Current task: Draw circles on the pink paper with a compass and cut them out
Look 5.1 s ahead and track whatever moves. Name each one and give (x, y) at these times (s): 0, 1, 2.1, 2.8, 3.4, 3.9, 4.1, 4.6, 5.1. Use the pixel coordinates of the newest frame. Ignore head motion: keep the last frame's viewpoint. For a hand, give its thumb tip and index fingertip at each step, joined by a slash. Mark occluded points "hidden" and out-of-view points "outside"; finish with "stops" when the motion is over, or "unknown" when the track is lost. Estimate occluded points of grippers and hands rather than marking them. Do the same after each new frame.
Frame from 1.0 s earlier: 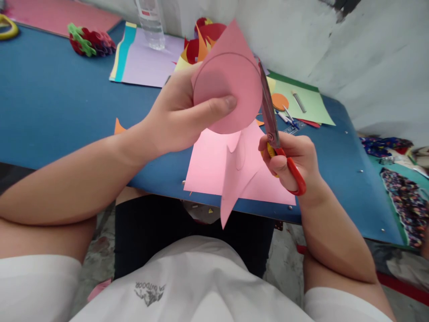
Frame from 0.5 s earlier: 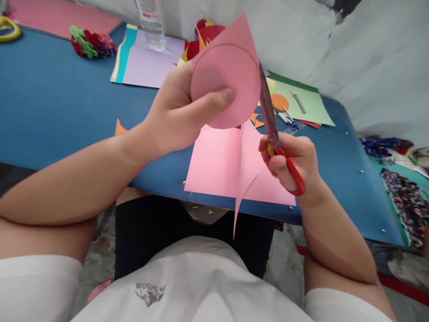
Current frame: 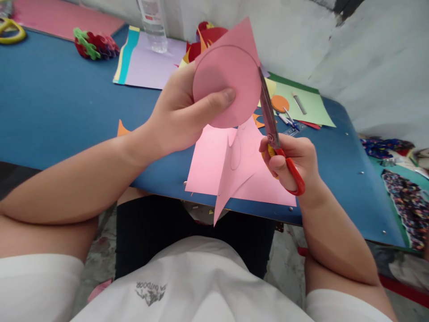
red-handled scissors: (274, 141) (265, 140) stops
pink paper circle: (227, 87) (228, 104) (229, 103) (229, 98) (228, 91) (228, 97) (228, 98) (229, 103) (229, 103)
left hand: (249, 101)/(243, 94) (232, 112)/(245, 112) (238, 115)/(223, 120) (242, 108)/(231, 110) (239, 106)/(234, 101) (234, 114)/(239, 105) (234, 113)/(239, 104) (233, 110)/(240, 110) (237, 108)/(219, 119)
right hand: (264, 159)/(260, 157) (260, 157)/(252, 151) (262, 157)/(255, 156) (263, 156)/(259, 157) (262, 156)/(259, 156) (260, 155)/(254, 152) stops

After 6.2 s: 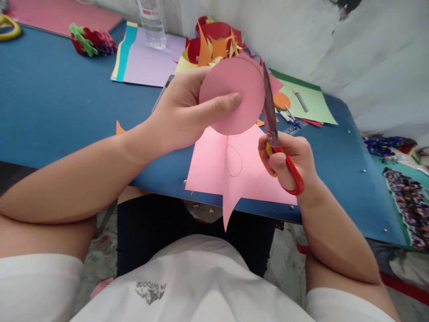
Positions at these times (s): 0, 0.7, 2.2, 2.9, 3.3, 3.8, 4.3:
left hand: (249, 106)/(230, 113) (255, 92)/(234, 105) (243, 109)/(241, 108) (242, 102)/(234, 113) (244, 91)/(228, 109) (247, 95)/(224, 104) (248, 106)/(231, 109)

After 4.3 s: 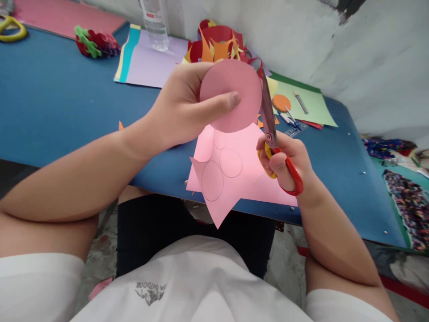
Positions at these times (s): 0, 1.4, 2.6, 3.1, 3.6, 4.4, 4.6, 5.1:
pink paper circle: hidden hidden hidden hidden (223, 99) (211, 115) (206, 117) (206, 117)
left hand: (247, 105)/(231, 109) (246, 118)/(231, 114) (239, 106)/(233, 114) (239, 105)/(231, 114) (237, 99)/(228, 105) (213, 117)/(203, 99) (218, 143)/(208, 130) (218, 142)/(213, 126)
right hand: (268, 155)/(259, 155) (262, 152)/(255, 151) (262, 151)/(255, 152) (264, 150)/(255, 153) (259, 148)/(260, 154) (261, 143)/(262, 151) (260, 143)/(262, 152) (257, 136)/(264, 147)

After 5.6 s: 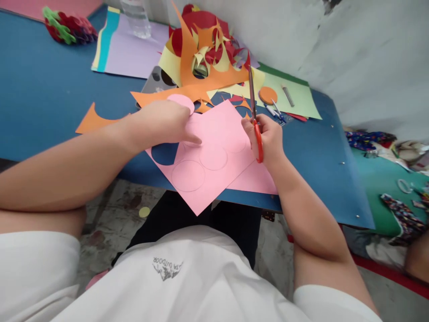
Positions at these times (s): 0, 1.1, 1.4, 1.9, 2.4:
red-handled scissors: (255, 121) (271, 111) (262, 113) (267, 112) (242, 94)
pink sheet with drawn circles: (206, 156) (206, 156) (206, 156) (206, 156) (217, 158)
left hand: (200, 141)/(188, 125) (213, 144)/(214, 113) (213, 133)/(213, 110) (212, 124)/(215, 108) (209, 135)/(217, 114)
right hand: (236, 116)/(249, 130) (254, 106)/(260, 119) (246, 110)/(255, 125) (251, 102)/(258, 121) (227, 83)/(236, 102)

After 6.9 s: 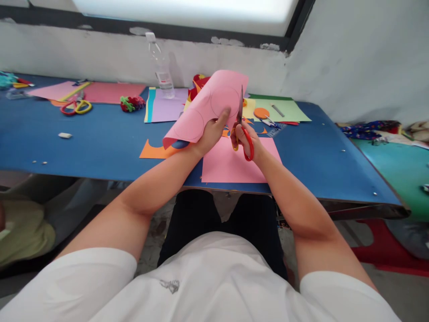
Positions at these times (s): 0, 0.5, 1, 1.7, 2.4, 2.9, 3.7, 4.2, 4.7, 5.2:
pink sheet with drawn circles: (196, 94) (212, 107) (212, 110) (211, 114) (210, 115) (210, 114) (212, 108) (212, 105) (213, 104) (212, 100)
right hand: (234, 122)/(234, 133) (238, 121)/(236, 133) (239, 120)/(238, 133) (239, 120)/(238, 133) (238, 120)/(236, 132) (238, 120)/(237, 132) (239, 119)/(241, 133) (241, 119)/(242, 133) stops

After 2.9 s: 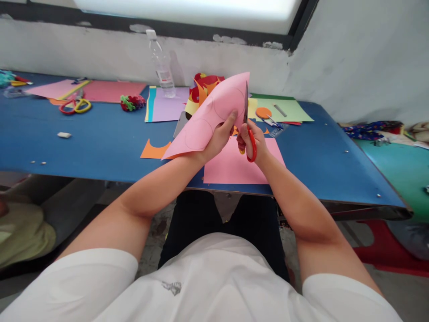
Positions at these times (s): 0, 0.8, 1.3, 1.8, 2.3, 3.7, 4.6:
pink sheet with drawn circles: (212, 114) (214, 107) (215, 105) (215, 103) (214, 100) (209, 100) (216, 102)
left hand: (233, 104)/(230, 129) (234, 101)/(229, 126) (231, 98)/(227, 124) (231, 100)/(225, 124) (233, 98)/(224, 123) (228, 93)/(219, 115) (231, 98)/(218, 125)

